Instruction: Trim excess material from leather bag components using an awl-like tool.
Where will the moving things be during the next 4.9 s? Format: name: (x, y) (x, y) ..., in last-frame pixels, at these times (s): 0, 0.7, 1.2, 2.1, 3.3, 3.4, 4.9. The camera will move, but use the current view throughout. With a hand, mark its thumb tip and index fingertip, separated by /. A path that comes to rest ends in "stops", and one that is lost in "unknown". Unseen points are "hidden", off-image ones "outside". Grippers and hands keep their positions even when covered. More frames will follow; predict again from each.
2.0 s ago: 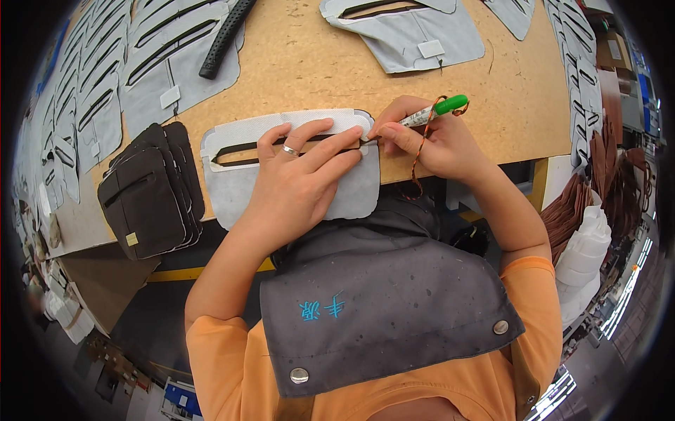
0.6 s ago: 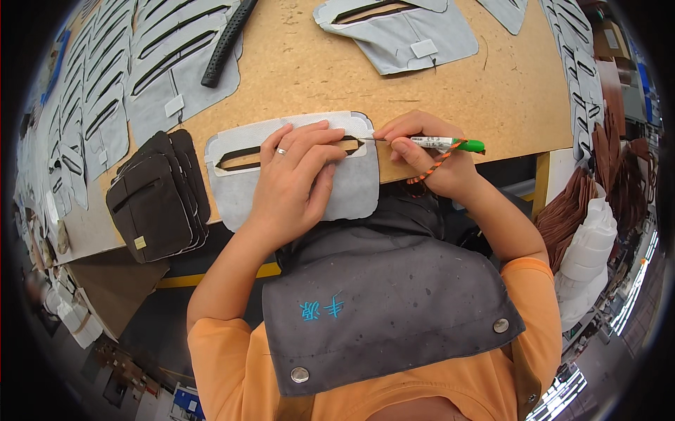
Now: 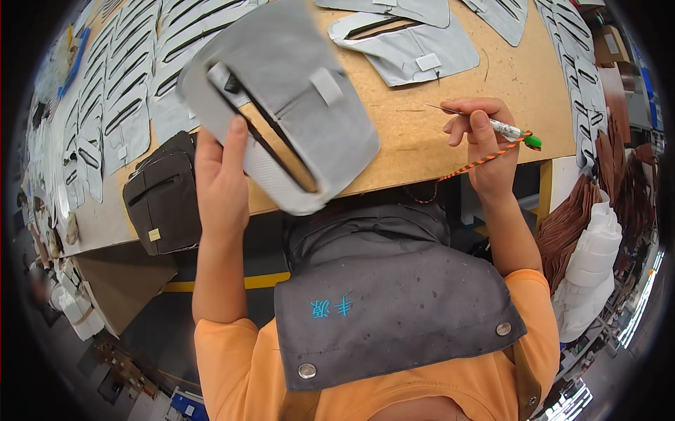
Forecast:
green and white awl with orange cord: (496, 126) (419, 112) (429, 179) (437, 164) (432, 159) (432, 158) (432, 150)
slotted black leather panel with grey backing: (280, 107) (302, 124) stops
left hand: (233, 109)/(245, 104) (344, 168)/(359, 154) (341, 168)/(357, 158) (344, 166)/(356, 152) (337, 168)/(363, 135) (337, 166)/(362, 133) (342, 162)/(361, 139)
right hand: (476, 112)/(461, 109) (385, 120)/(383, 131) (391, 175)/(400, 167) (402, 164)/(405, 158) (400, 153)/(399, 146) (400, 153)/(399, 146) (395, 149)/(395, 143)

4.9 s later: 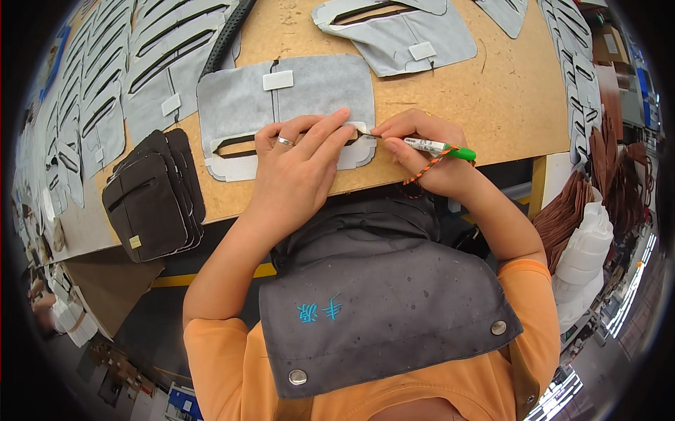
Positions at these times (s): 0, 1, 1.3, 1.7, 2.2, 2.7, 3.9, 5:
green and white awl with orange cord: (424, 145) (414, 103) (413, 106) (425, 183) (405, 173) (400, 174) (432, 111) (449, 154)
slotted black leather panel with grey backing: (287, 118) (288, 120) (289, 121) (290, 117) (291, 114) (292, 115) (306, 132) (295, 187)
left hand: (328, 156)/(348, 132) (327, 165)/(353, 150) (328, 167)/(353, 153) (327, 159)/(346, 149) (330, 153)/(345, 143) (323, 167)/(352, 127) (211, 113)/(222, 118) (159, 177)/(165, 187)
right hand: (385, 143)/(385, 137) (376, 117)/(379, 121) (377, 128)/(382, 130) (388, 171)/(397, 166) (381, 167)/(379, 153) (377, 170)/(380, 159) (394, 101)/(396, 99) (425, 170)/(398, 149)

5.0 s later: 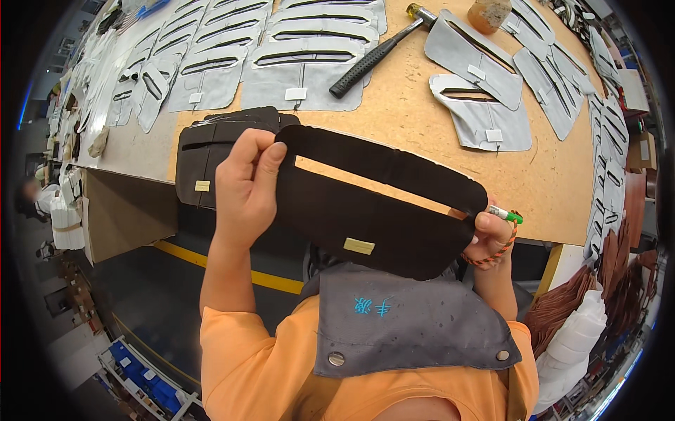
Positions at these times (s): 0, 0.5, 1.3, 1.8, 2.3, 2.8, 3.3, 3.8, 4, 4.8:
green and white awl with orange cord: (496, 212) (521, 194) (491, 160) (411, 232) (459, 214) (483, 182) (476, 180) (470, 238) (467, 234) (465, 236)
slotted black leather panel with grey backing: (378, 203) (253, 181) (210, 160) (218, 163) stops
slotted black leather panel with grey backing: (482, 114) (482, 114) (483, 121) (411, 165) (385, 184) (382, 183) (382, 182) (384, 183) stops
left hand: (279, 142)/(276, 153) (175, 154)/(181, 161) (167, 137)/(170, 135) (327, 136)/(342, 128) (337, 155)/(338, 124) (407, 202)/(421, 193) (403, 201)/(416, 195) (407, 196)/(419, 189) (405, 198)/(419, 190) (395, 204)/(422, 194)
right hand: (478, 218)/(462, 200) (505, 186)/(511, 181) (482, 150)/(487, 140) (405, 211)/(400, 195) (433, 210)/(431, 184) (462, 175)/(452, 182) (448, 186)/(450, 192) (445, 229)/(448, 223) (447, 222)/(450, 217) (446, 222)/(449, 220)

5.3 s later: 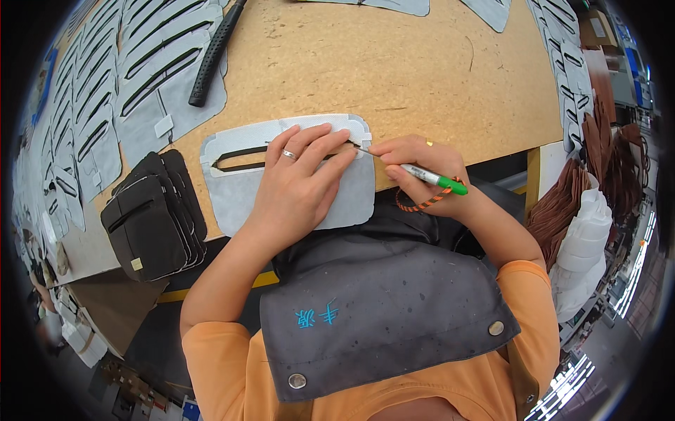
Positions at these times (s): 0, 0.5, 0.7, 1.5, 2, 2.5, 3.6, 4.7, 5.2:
green and white awl with orange cord: (419, 173) (417, 162) (423, 157) (479, 124) (420, 128) (405, 115) (420, 189) (426, 166) (435, 165)
slotted black leather panel with grey backing: (288, 174) (288, 174) (288, 174) (290, 130) stops
right hand: (388, 169)/(382, 155) (386, 160)/(382, 152) (391, 154)/(388, 150) (452, 112)/(445, 105) (390, 132)/(385, 139) (374, 132)/(383, 145) (393, 184)/(394, 180) (396, 162)/(395, 162) (403, 160)/(402, 156)

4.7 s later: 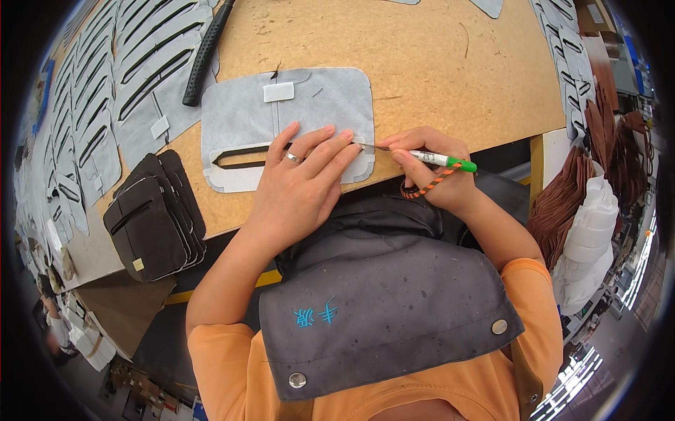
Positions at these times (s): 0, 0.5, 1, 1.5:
green and white awl with orange cord: (425, 157) (434, 155) (442, 158) (418, 167)
left hand: (331, 180)/(353, 148) (326, 162)/(337, 136) (326, 166)/(348, 149) (326, 168)/(349, 143)

